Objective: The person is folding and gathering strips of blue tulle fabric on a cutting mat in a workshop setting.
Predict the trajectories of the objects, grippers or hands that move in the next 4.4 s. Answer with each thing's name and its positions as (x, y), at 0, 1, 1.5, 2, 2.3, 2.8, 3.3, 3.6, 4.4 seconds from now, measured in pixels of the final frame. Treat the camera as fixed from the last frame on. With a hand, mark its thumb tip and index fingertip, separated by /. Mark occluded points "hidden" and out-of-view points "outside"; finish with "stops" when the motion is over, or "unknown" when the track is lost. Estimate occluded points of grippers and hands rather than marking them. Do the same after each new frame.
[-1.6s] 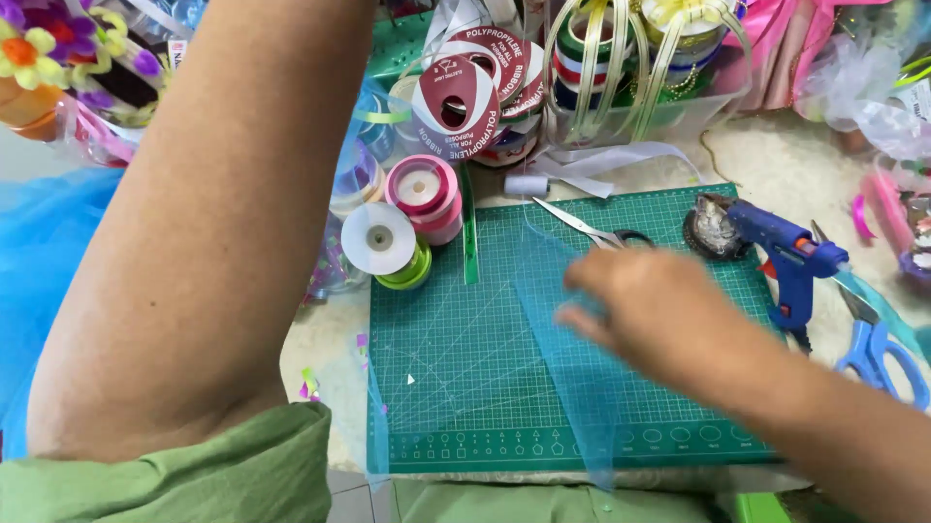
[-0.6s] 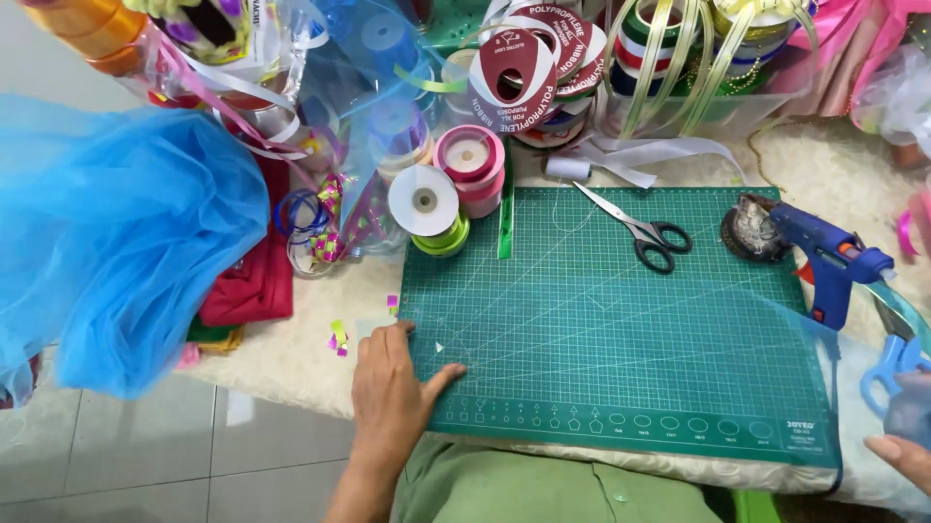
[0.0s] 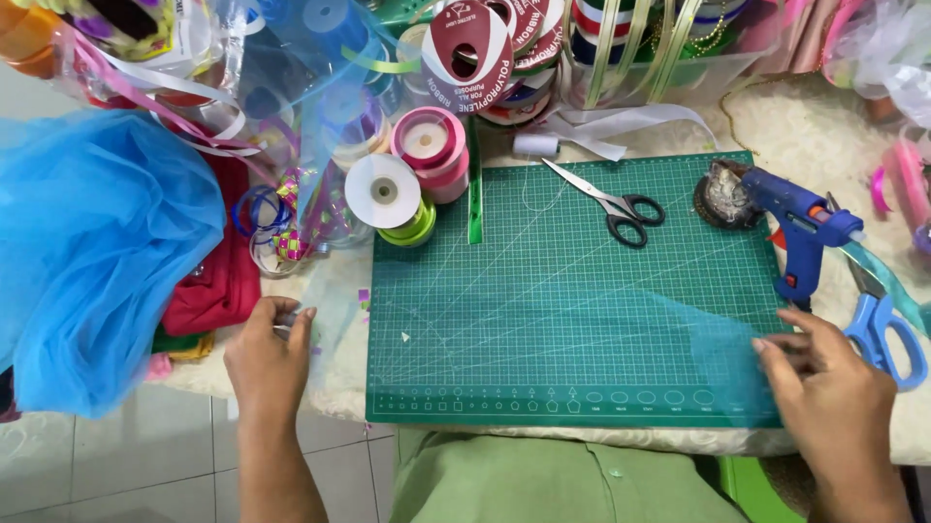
sheer blue tulle strip: (545, 337) (580, 343) (558, 314) (540, 317) (542, 319) (548, 306) (543, 306) (544, 310) (552, 309)
left hand: (308, 314)/(291, 308) (343, 397)/(312, 348) (321, 321)/(299, 329) (271, 318)/(221, 288) (298, 355)/(262, 322) (357, 410)/(344, 380) (341, 395)/(340, 382) (347, 393)/(336, 375) (305, 386)/(305, 374)
right hand: (768, 347)/(785, 314) (731, 407)/(759, 355) (695, 417)/(693, 370) (710, 402)/(700, 379) (716, 402)/(716, 384) (824, 302)/(848, 281) (795, 247)/(827, 251) (803, 256)/(821, 234) (828, 366)/(841, 352)

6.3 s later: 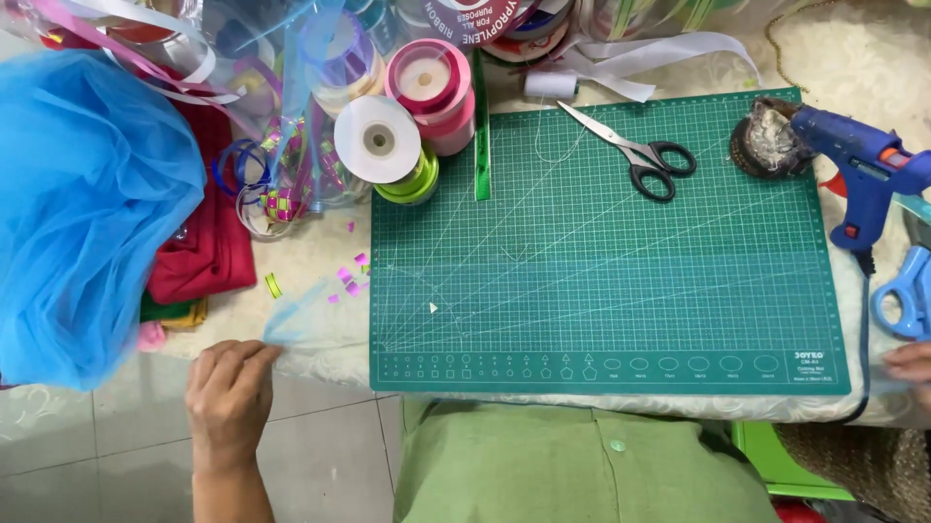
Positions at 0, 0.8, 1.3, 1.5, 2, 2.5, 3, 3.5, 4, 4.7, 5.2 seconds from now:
sheer blue tulle strip: (582, 305) (544, 256) (556, 302) stops
left hand: (255, 340)/(272, 349) (142, 237)/(150, 231) (196, 352)/(192, 333) (240, 357)/(244, 342) (235, 338)/(234, 332) (247, 330)/(231, 331) (249, 333)/(251, 326) (247, 336)/(245, 324) (245, 322)/(251, 301) (244, 311)/(266, 299) (241, 309)/(253, 289)

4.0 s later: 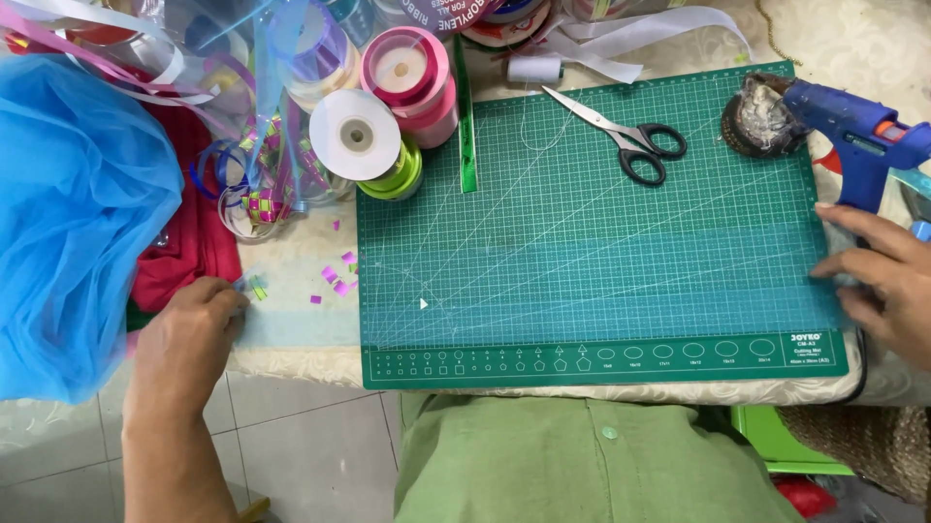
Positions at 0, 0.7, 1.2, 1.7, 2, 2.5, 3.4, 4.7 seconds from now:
sheer blue tulle strip: (538, 288) (546, 289) (544, 290) (545, 293) (542, 291) (541, 291) (549, 298) (531, 307)
left hand: (234, 319)/(239, 297) (231, 307)/(253, 294) (228, 305)/(239, 284) (219, 325)/(240, 287) (232, 321)/(237, 299) (236, 326)/(236, 297) (255, 308)/(246, 307) (234, 325)/(231, 308)
right hand: (844, 286)/(821, 274) (851, 285)/(825, 273) (845, 291)/(844, 281) (855, 292)/(854, 280) (852, 295)/(831, 268) (861, 295)/(826, 281) (837, 297)/(840, 285) (858, 298)/(829, 273)

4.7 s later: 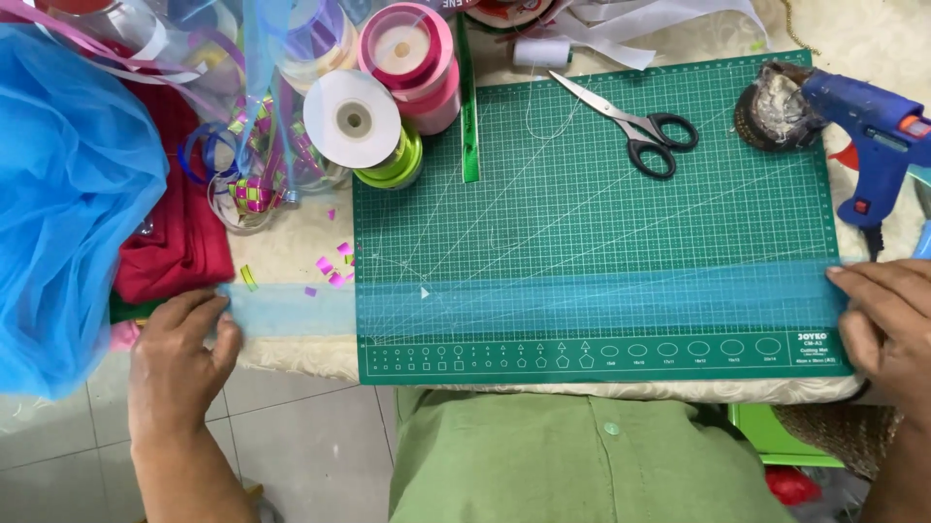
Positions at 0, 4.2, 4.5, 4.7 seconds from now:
sheer blue tulle strip: (531, 302) hidden hidden (538, 189)

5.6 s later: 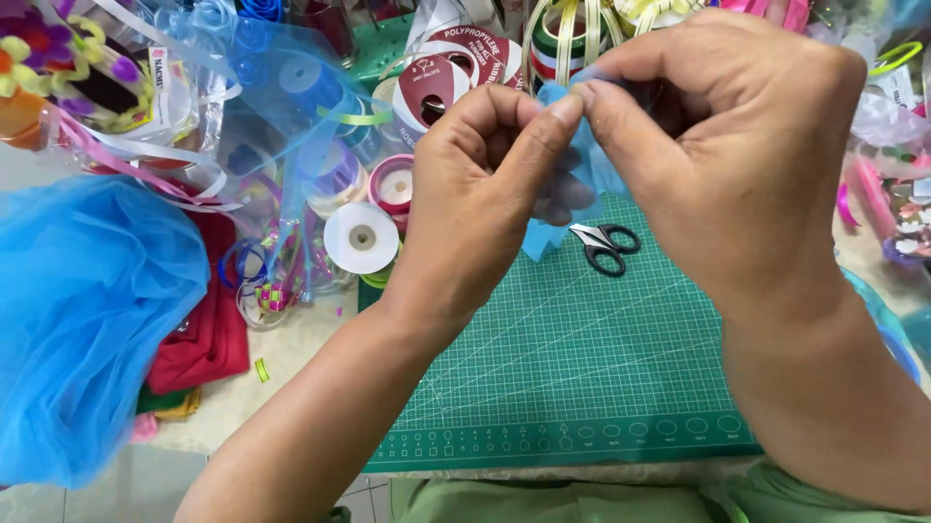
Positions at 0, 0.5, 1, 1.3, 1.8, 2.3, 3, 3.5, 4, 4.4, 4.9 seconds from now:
sheer blue tulle strip: (575, 153) (576, 137) (586, 138) (655, 153) (591, 282) (521, 371) (510, 376) (519, 366) (558, 355) (559, 350) (549, 354)
left hand: (575, 106)/(552, 142) (568, 71)/(570, 111) (637, 105)/(569, 113) (667, 132)/(645, 131) (497, 286)/(483, 275) (380, 376)/(375, 354) (365, 372)/(363, 332) (384, 372)/(375, 328) (399, 373)/(391, 337) (477, 399)/(489, 352) (511, 407)/(469, 330)
right hand: (600, 70)/(590, 78) (630, 35)/(589, 81) (664, 117)/(647, 14) (758, 187)/(853, 12) (732, 291)/(765, 231) (750, 348)/(741, 303) (619, 447)/(623, 349) (506, 432)/(509, 328) (469, 429)/(466, 333) (467, 426)/(466, 336) (512, 419)/(533, 315)

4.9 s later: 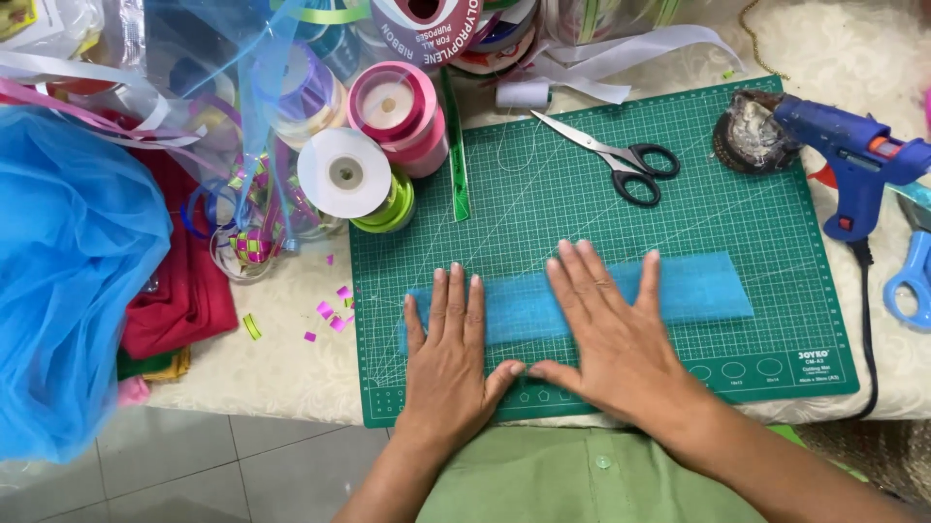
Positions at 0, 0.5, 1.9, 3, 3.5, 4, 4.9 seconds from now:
left hand: (525, 360)/(475, 277) (499, 349)/(465, 278) (469, 361)/(435, 287) (416, 336)/(396, 289) (425, 342)/(404, 293) (370, 312)/(392, 287) (380, 310)/(391, 286)
right hand: (525, 370)/(549, 259) (626, 336)/(672, 237) (491, 387)/(474, 295) (462, 322)/(441, 278) (437, 321)/(427, 315) (432, 322)/(427, 320) (436, 304)/(430, 284)

